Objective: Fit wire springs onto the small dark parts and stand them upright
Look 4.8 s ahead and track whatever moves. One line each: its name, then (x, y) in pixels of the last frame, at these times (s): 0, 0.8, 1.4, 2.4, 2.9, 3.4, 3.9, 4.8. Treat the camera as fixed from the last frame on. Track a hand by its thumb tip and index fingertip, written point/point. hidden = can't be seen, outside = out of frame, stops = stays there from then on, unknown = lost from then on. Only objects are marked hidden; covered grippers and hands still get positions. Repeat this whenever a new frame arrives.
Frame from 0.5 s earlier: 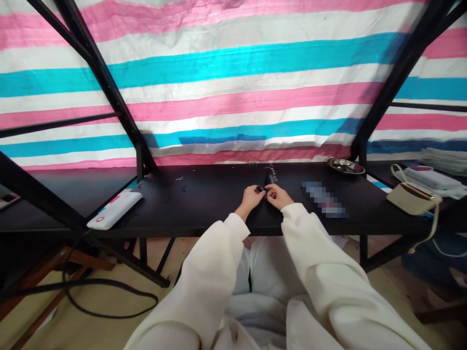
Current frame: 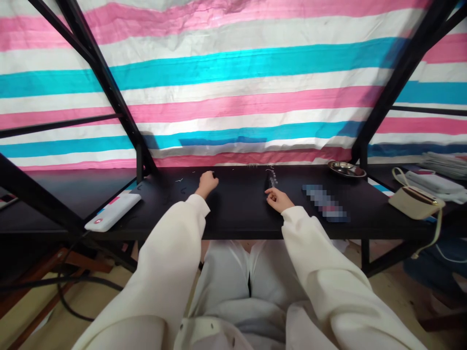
small dark part with spring: (214, 174) (207, 178) (200, 182) stops
small dark part: hidden hidden (280, 193) (272, 192) (250, 187) (250, 190) (248, 191) (245, 194)
thin wire spring: hidden hidden hidden (235, 180) (239, 184) (241, 187) (242, 189) (242, 192)
right hand: (269, 200)/(265, 194) (272, 197)/(272, 197) (276, 195)/(277, 194) (268, 193)/(269, 194) (251, 191)/(253, 190) (255, 193)/(254, 190) (255, 194)/(254, 190) (247, 194)/(248, 193)

